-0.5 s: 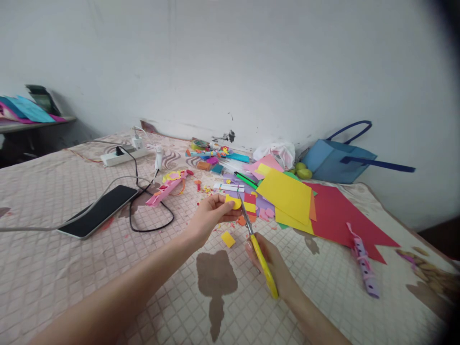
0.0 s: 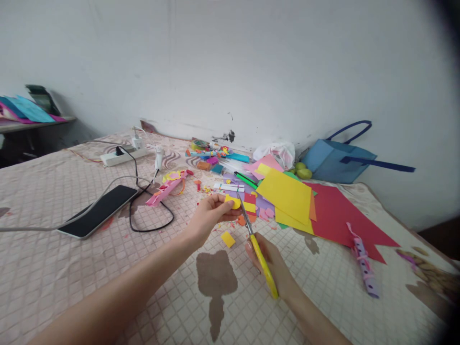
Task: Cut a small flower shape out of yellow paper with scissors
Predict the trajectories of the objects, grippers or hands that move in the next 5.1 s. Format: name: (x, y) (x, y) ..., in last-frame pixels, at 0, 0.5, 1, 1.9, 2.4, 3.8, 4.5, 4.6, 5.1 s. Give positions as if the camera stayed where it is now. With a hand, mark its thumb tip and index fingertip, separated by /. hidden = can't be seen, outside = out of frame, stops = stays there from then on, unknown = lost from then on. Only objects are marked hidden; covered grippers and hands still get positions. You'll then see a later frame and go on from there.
left hand: (236, 203)/(231, 205) (235, 201)/(230, 204) (234, 199)/(228, 202) (231, 199)/(227, 202) (231, 198)/(225, 201) (228, 192)/(224, 197) stops

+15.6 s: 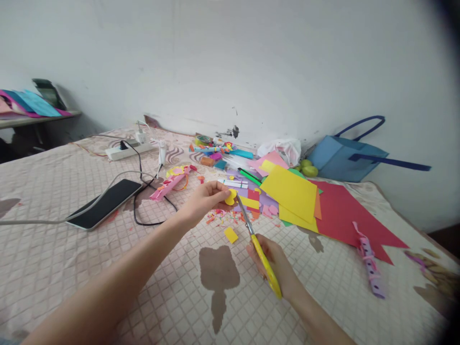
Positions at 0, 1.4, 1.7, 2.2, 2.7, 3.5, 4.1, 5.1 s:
yellow and red handled scissors: (257, 241) (257, 241) (257, 242) (256, 242) (256, 242) (266, 232) (280, 226) (281, 222)
small yellow paper flower cutout: (231, 197) (233, 200) (233, 199) (231, 199) (230, 198) (238, 210) (251, 234) (253, 229)
left hand: (233, 193)/(228, 195) (237, 198)/(230, 199) (237, 198)/(229, 200) (234, 197)/(228, 199) (234, 196)/(228, 198) (244, 207)/(236, 210) (255, 223)/(250, 228) (252, 226)/(250, 223)
right hand: (243, 247)/(255, 256) (243, 247)/(254, 256) (243, 247)/(255, 256) (243, 247)/(254, 255) (243, 247)/(254, 256) (257, 230)/(255, 242) (258, 230)/(265, 233) (261, 228)/(267, 230)

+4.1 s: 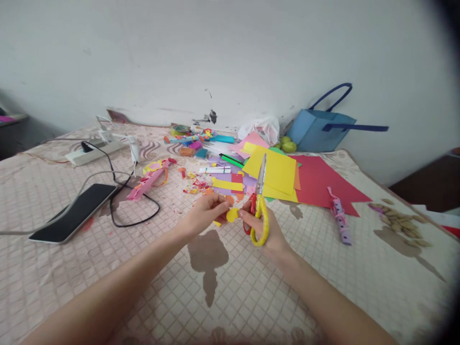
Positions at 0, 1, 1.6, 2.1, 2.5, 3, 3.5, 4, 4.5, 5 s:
left hand: (234, 204)/(231, 210) (232, 207)/(230, 205) (234, 210)/(228, 208) (232, 207)/(227, 206) (225, 198)/(227, 204) (234, 209)/(228, 212) (236, 211)/(228, 215) (235, 208)/(233, 212) (238, 216)/(231, 213) (239, 214)/(232, 218)

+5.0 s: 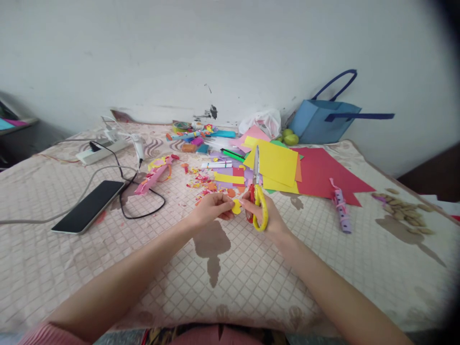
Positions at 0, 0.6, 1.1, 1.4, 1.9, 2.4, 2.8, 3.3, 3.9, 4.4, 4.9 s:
yellow and red handled scissors: (257, 191) (256, 191) (251, 197) (248, 209) (248, 214) stops
small yellow paper flower cutout: (236, 206) (233, 197) (225, 187) (214, 177) (212, 178) (214, 179) (215, 179) (215, 179) (214, 183) stops
left hand: (239, 204)/(233, 208) (235, 198)/(229, 203) (227, 187)/(222, 192) (216, 179)/(210, 183) (214, 179)/(209, 182) (215, 182)/(210, 184) (217, 180)/(211, 183) (217, 181)/(211, 184) (215, 183)/(210, 185) stops
right hand: (239, 200)/(246, 202) (238, 200)/(245, 202) (244, 195)/(242, 208) (240, 212)/(244, 220) (237, 219)/(244, 224) (236, 220)/(244, 225) (233, 219)/(246, 224) (234, 220)/(247, 224) (237, 220)/(248, 224) stops

